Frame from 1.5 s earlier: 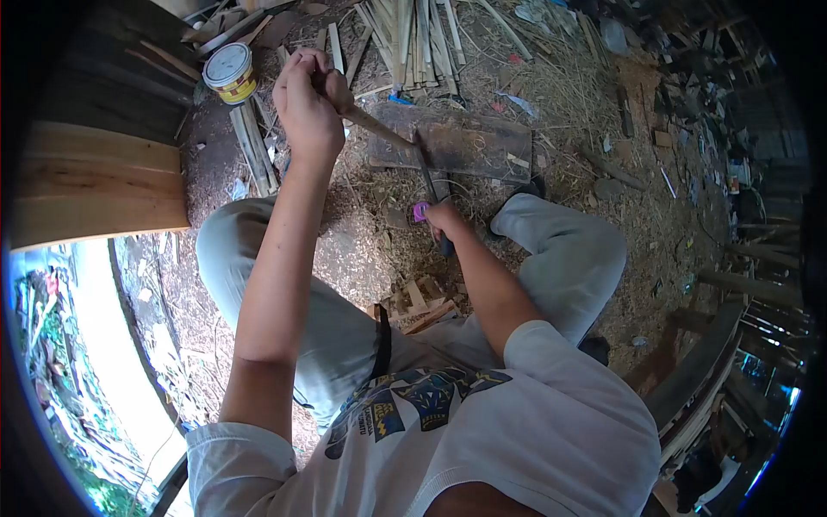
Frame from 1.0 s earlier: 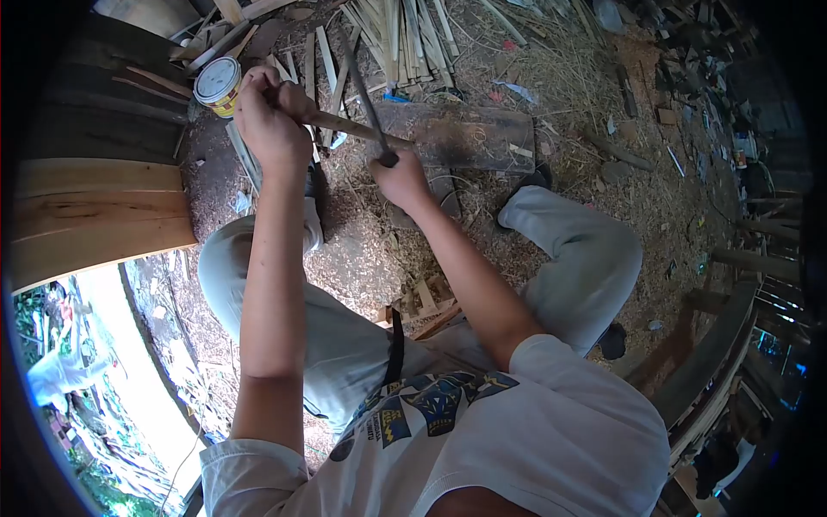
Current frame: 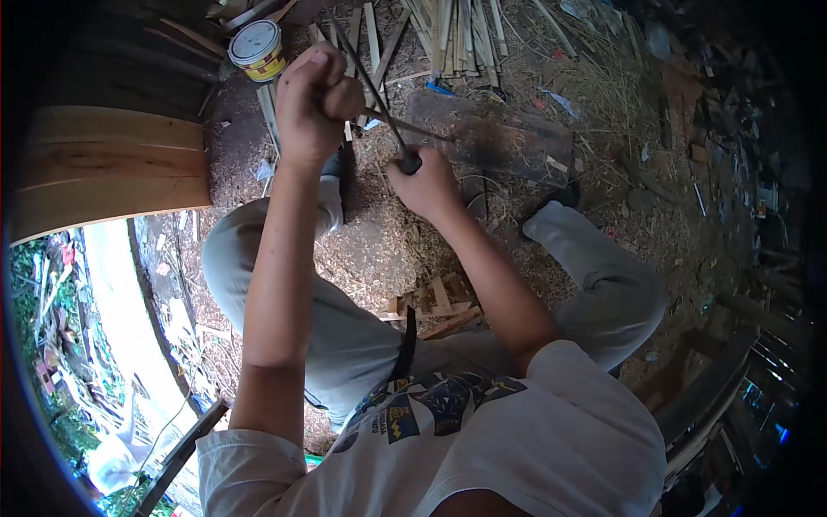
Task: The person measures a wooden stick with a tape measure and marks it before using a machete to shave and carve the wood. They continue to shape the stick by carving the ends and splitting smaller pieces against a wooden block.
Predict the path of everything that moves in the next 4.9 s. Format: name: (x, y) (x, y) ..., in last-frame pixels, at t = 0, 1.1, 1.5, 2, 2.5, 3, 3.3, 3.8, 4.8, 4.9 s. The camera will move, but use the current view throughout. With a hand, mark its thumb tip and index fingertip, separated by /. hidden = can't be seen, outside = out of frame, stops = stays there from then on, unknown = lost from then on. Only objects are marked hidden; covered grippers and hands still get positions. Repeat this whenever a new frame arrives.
narrow bamboo stick: (390, 123) (415, 190) (434, 187) (452, 147) (470, 126) (426, 104) (407, 101) (375, 129) (332, 41) (340, 24)
machete with black handle: (377, 101) (473, 194) (467, 191) (466, 175) (470, 179) (440, 143) (468, 180) (479, 145) stops
pink and blue tape measure: (453, 206) (453, 206) (453, 206) (453, 206) (453, 206) (453, 206) (453, 206) (453, 206) (440, 179) (452, 139)
left hand: (315, 55)/(325, 85) (327, 157)/(332, 178) (367, 181)/(356, 196) (369, 137)/(369, 164) (403, 68)/(384, 114) (322, 30)/(352, 55) (309, 42)/(331, 62) (276, 114)/(289, 124) (296, 149)/(306, 129) (316, 144)/(319, 124)
right hand: (392, 164)/(403, 170) (461, 219)/(469, 226) (448, 207)/(459, 213) (450, 206)/(458, 216) (456, 204)/(462, 216) (425, 170)/(433, 179) (465, 222)/(475, 226) (475, 188)/(483, 177) (428, 192)/(437, 181) (437, 154)/(446, 144)

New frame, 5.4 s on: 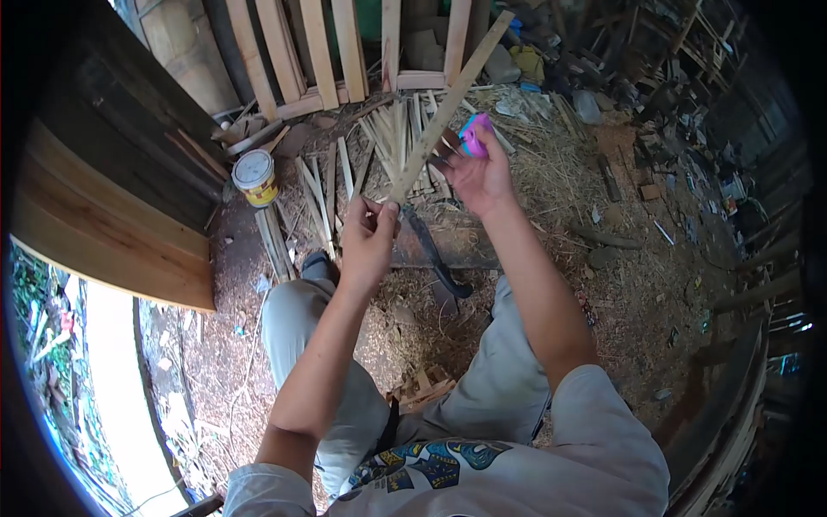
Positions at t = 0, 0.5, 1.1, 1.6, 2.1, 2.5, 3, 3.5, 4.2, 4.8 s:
narrow bamboo stick: (446, 110) (462, 107) (374, 142) (429, 151) (440, 154) (428, 143) (405, 145) (398, 151) (369, 139) (395, 156)
pink and blue tape measure: (476, 136) (474, 124) (424, 174) (483, 112) (492, 114) (455, 141) (450, 138) (447, 172) (443, 163) (439, 149)
left hand: (393, 205)/(386, 215) (401, 147)/(404, 156) (333, 110)/(366, 116) (428, 134)/(439, 154) (446, 142)/(452, 160) (430, 129)/(440, 147) (429, 130)/(429, 144) (413, 126)/(413, 131) (373, 106)/(368, 116) (426, 145)/(424, 151)
right hand: (479, 129)/(463, 128) (464, 121)/(454, 122) (409, 185)/(414, 168) (465, 114)/(480, 105) (475, 120)/(489, 108) (442, 151)/(448, 135) (441, 146)/(452, 129) (445, 194)/(446, 173) (430, 161)/(433, 172) (448, 131)/(436, 148)

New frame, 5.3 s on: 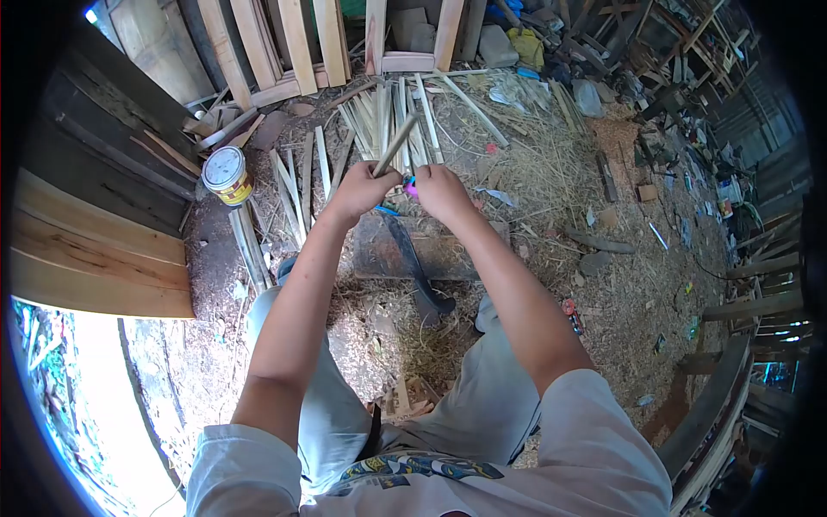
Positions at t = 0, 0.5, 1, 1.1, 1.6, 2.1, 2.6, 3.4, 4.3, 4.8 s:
narrow bamboo stick: (368, 187) (321, 164) (295, 169) (300, 169) (360, 175) (277, 166) (292, 171) (287, 170) (300, 167) (308, 172)
pink and blue tape measure: (412, 187) (425, 195) (442, 182) (448, 174) (430, 173) (445, 190) (453, 182) (453, 225) (459, 228) (457, 231)
left hand: (401, 178)/(397, 181) (360, 149)/(347, 153) (302, 123)/(303, 129) (311, 120)/(312, 130) (393, 144)/(383, 159) (276, 118)/(278, 122) (237, 118)/(270, 123) (217, 138)/(245, 130) (231, 140)/(257, 130) (229, 149)/(253, 138)
right hand: (425, 173)/(426, 183) (418, 174)/(427, 199) (426, 180)/(443, 189) (427, 171)/(440, 183) (410, 165)/(424, 178) (428, 185)/(442, 193) (435, 181)/(447, 190) (439, 213)/(444, 223) (447, 218)/(450, 224) (446, 221)/(448, 228)

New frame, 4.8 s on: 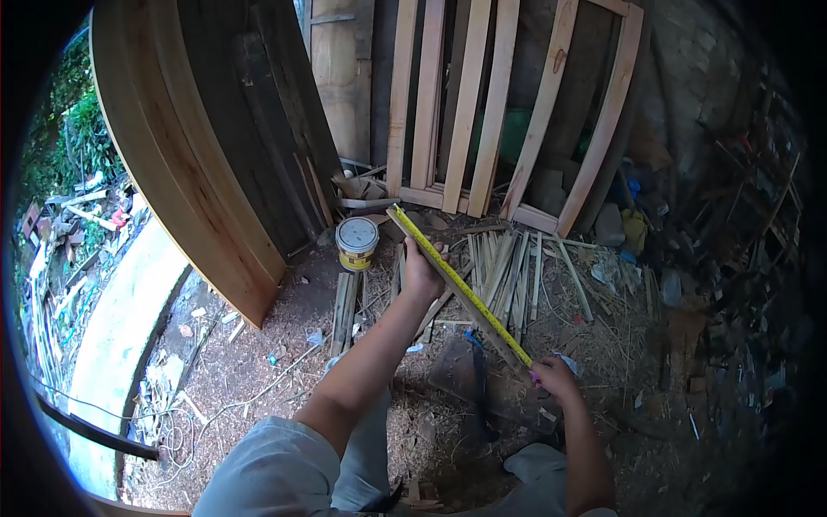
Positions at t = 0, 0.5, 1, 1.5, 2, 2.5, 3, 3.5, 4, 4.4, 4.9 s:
narrow bamboo stick: (457, 287) (448, 284) (449, 285) (464, 284) (455, 278) (455, 286) (464, 288) (460, 281) (472, 284) (481, 318) (476, 303)
pink and blue tape measure: (538, 375) (538, 366) (546, 357) (546, 351) (537, 353) (536, 350) (532, 356) (532, 354) (544, 348) (560, 365) (517, 401)
left hand: (407, 236)/(430, 240) (396, 234)/(416, 237) (387, 234)/(411, 237) (451, 278)/(484, 279) (472, 284)/(493, 298) (459, 281)/(478, 293) (472, 288)/(484, 296) (470, 284)/(483, 293) (474, 286)/(488, 304) (477, 309)/(489, 321) (482, 300)/(479, 303)
right hand: (532, 365)/(531, 371) (534, 361)/(538, 367) (536, 354)/(542, 359) (539, 347)/(545, 353) (527, 349)/(535, 356) (532, 345)/(541, 351) (542, 333)/(532, 360) (546, 330)/(532, 359) (562, 323)/(539, 352) (566, 340)/(555, 367) (502, 408)/(521, 396)

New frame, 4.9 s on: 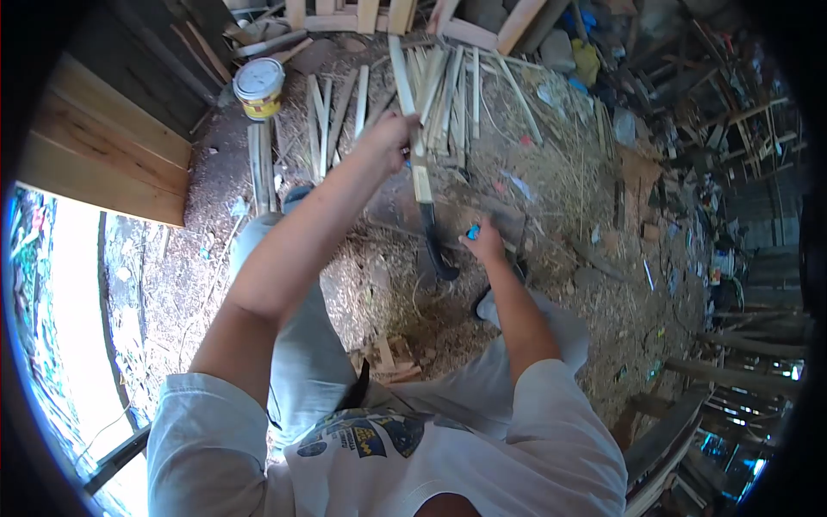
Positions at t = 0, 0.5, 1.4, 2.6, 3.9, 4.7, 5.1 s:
narrow bamboo stick: (411, 119) (405, 108) (421, 142) hidden hidden hidden hidden
wide pale bamboo strip: (362, 101) (362, 101) (362, 101) (362, 101) (355, 107) (353, 83) (414, 126)
left hand: (419, 114)/(416, 118) (415, 106)/(411, 107) (272, 56)/(284, 61) (260, 35)/(273, 40) (277, 23)/(285, 27) (270, 65)/(277, 66) (328, 92)/(336, 92)
right hand: (459, 243)/(477, 227) (431, 187)/(423, 193) (417, 201)/(415, 204) (338, 171)/(339, 173) (349, 175)/(358, 173) (410, 65)/(399, 73) (526, 176)/(510, 180)

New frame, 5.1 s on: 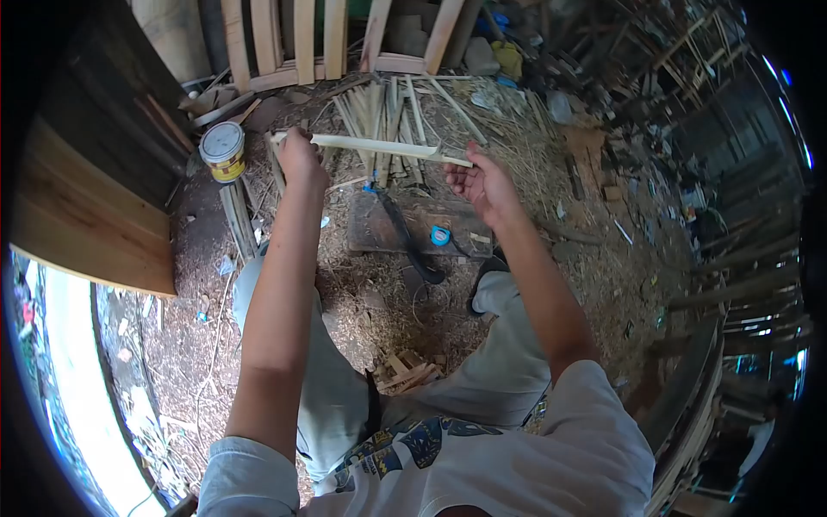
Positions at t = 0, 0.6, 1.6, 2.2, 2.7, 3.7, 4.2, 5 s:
machete with black handle: (404, 238) (404, 238) (404, 238) (404, 245) (401, 238) (458, 189) (457, 181) (478, 163)
wide pale bamboo strip: (372, 146) (436, 75) (366, 116) (359, 131) (346, 111) (371, 99) (378, 137) (385, 150)
left hand: (298, 129)/(303, 129) (392, 100)/(393, 97) (374, 104)/(371, 109) (368, 122)/(364, 126) (359, 116)/(357, 121) (389, 115)/(387, 120) (372, 116)/(375, 119) (358, 129)/(369, 134)
right hand: (471, 152)/(459, 159) (512, 186)/(502, 188) (438, 233)/(429, 241) (423, 279)/(425, 274) (416, 281)/(420, 274) (464, 205)/(467, 214) (471, 202)/(469, 211) (490, 199)/(497, 199)

